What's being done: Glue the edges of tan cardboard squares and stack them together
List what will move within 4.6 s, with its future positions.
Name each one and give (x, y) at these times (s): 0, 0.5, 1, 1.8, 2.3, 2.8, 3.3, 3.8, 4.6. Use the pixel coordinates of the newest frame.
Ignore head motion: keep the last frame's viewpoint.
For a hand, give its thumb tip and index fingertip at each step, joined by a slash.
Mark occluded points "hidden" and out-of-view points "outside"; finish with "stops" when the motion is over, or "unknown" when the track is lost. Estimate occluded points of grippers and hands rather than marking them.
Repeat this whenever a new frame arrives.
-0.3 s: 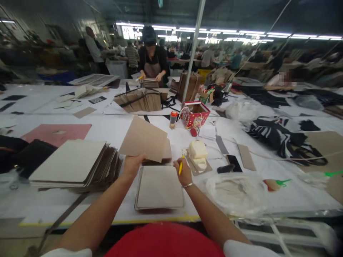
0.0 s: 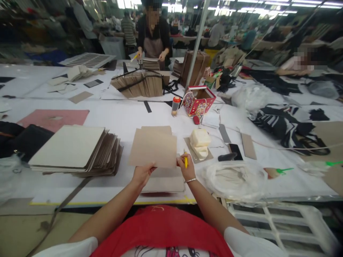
yellow-handled glue brush: (186, 161) (189, 172) (188, 172) (185, 172) (185, 172) (183, 172) (184, 170) (172, 154) (206, 165)
tan cardboard square: (154, 148) (160, 166) (161, 168) (161, 168) (162, 168) (160, 169) stops
left hand: (155, 162)/(152, 158) (145, 170)/(147, 170) (142, 178)/(140, 184) (143, 177)/(140, 185) (143, 176)/(140, 183) (142, 177)/(139, 183) (143, 177)/(136, 184) (163, 179)/(162, 167) (161, 180)/(160, 169)
right hand: (178, 158)/(182, 157) (181, 171)/(185, 169) (181, 171)/(185, 170) (181, 172)/(183, 169) (180, 171)/(182, 168) (179, 171)/(182, 168) (180, 172)/(183, 168) (172, 148)/(168, 153) (201, 163)/(200, 159)

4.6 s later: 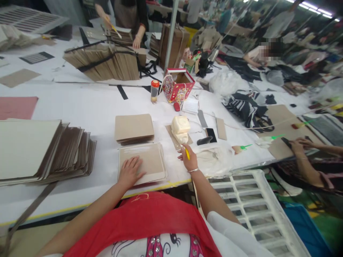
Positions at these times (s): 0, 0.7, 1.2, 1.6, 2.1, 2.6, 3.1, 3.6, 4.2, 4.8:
yellow-handled glue brush: (186, 151) (177, 158) (173, 158) (160, 159) (157, 144) (157, 143) (155, 145) (151, 152) (151, 154) (151, 156)
thin white strip: hidden hidden (160, 154) (145, 159) (137, 149) (138, 148) (136, 148) (136, 148) (133, 151) hidden
off-white rounded panel: (21, 148) (21, 148) (21, 148) (21, 148) (21, 148) (21, 148) (21, 148) (21, 148) (10, 148) (116, 164)
left hand: (144, 171)/(142, 161) (144, 172)/(143, 161) (158, 159)/(154, 149) (140, 156)/(138, 155) (122, 153)/(122, 158) (123, 152)/(121, 157) (123, 151)/(122, 157) (140, 161)/(140, 151) (36, 168)/(28, 160) (136, 182)/(143, 175)
right hand: (182, 150)/(181, 146) (176, 163)/(174, 161) (166, 161)/(167, 154) (153, 165)/(155, 158) (152, 146)/(155, 142) (152, 145)/(155, 141) (151, 145)/(153, 142) (153, 153)/(149, 148) (143, 156)/(144, 149) (142, 159)/(147, 152)

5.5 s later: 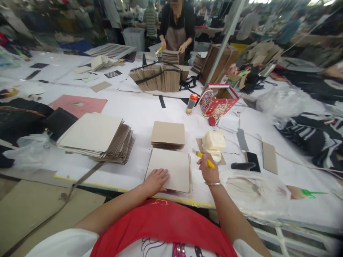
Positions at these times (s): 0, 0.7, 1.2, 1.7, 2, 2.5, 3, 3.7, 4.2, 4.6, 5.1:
yellow-handled glue brush: (206, 160) (164, 126) (175, 119) (185, 137) (192, 152) (204, 147) (194, 149) (192, 174) (191, 175) stops
tan cardboard square: (168, 133) (168, 133) (168, 133) (168, 133) (168, 133) (169, 131) (166, 127) (168, 166) stops
left hand: (166, 190)/(170, 176) (175, 152)/(174, 141) (175, 151)/(174, 140) (175, 151)/(175, 141) (173, 147)/(174, 140) (170, 140)/(171, 141) (164, 141)/(163, 138) (148, 169)/(147, 175) (149, 167)/(148, 171) stops
right hand: (202, 155)/(200, 153) (158, 126)/(159, 128) (171, 117)/(171, 120) (183, 136)/(181, 134) (188, 150)/(185, 146) (200, 144)/(199, 142) (188, 145)/(191, 145) (188, 172)/(190, 172) stops

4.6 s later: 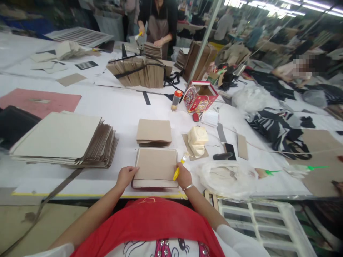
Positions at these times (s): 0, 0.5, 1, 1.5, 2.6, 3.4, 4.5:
yellow-handled glue brush: (178, 171) (178, 170) (177, 169) (177, 169) hidden (184, 154) (217, 175)
left hand: (139, 168)/(136, 174) (139, 168)/(136, 174) (138, 167)/(135, 173) (139, 167)/(134, 173) (150, 169)/(149, 164) (157, 174)/(159, 167) (160, 177)/(161, 167)

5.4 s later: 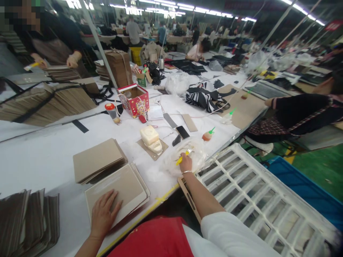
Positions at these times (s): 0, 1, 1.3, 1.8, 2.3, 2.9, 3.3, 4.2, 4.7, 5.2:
yellow-handled glue brush: (182, 158) (131, 174) (118, 179) (125, 169) (125, 168) (127, 169) (127, 169) (129, 175) (106, 189) (126, 184)
thin white strip: hidden (122, 173) (112, 183) (106, 185) (108, 180) (109, 178) (109, 179) (112, 176) stops
off-white rounded panel: outside outside outside outside outside outside outside outside outside (34, 228)
left hand: (119, 203)/(116, 192) (119, 180)/(124, 179) (110, 188)/(115, 189) (82, 200)/(83, 206) (85, 193)/(85, 199) (86, 191)/(87, 197) (87, 190)/(88, 197) (47, 225)/(25, 218) outside (68, 235)/(78, 225)
right hand: (182, 158)/(181, 156) (124, 176)/(126, 173) (109, 184)/(113, 175) (118, 171)/(123, 167) (119, 170)/(123, 166) (121, 170)/(124, 167) (123, 169)/(124, 166) (128, 176)/(122, 169) (102, 191)/(98, 183) (119, 185)/(118, 179)

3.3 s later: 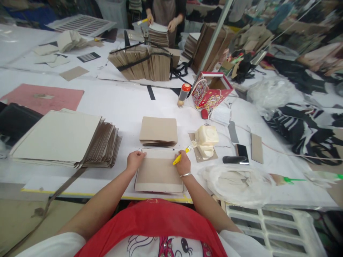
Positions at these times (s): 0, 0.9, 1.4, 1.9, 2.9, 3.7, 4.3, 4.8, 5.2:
yellow-handled glue brush: (180, 157) (182, 166) (167, 167) (183, 176) (218, 157) (224, 172) (231, 166) (200, 156) (167, 145)
off-white rounded panel: (58, 136) (58, 136) (59, 137) (122, 162) (160, 172) stops
left hand: (145, 153)/(143, 157) (123, 164)/(117, 150) (75, 166)/(80, 158) (139, 186)/(145, 183) (167, 195)/(171, 185) (166, 190)/(167, 182) (165, 190)/(167, 182) (162, 172)/(164, 163) (163, 190)/(166, 175)
right hand: (177, 155)/(178, 153) (181, 165)/(179, 157) (163, 167)/(163, 158) (178, 172)/(178, 166) (216, 157)/(214, 155) (221, 169)/(219, 165) (225, 160)/(222, 162) unknown

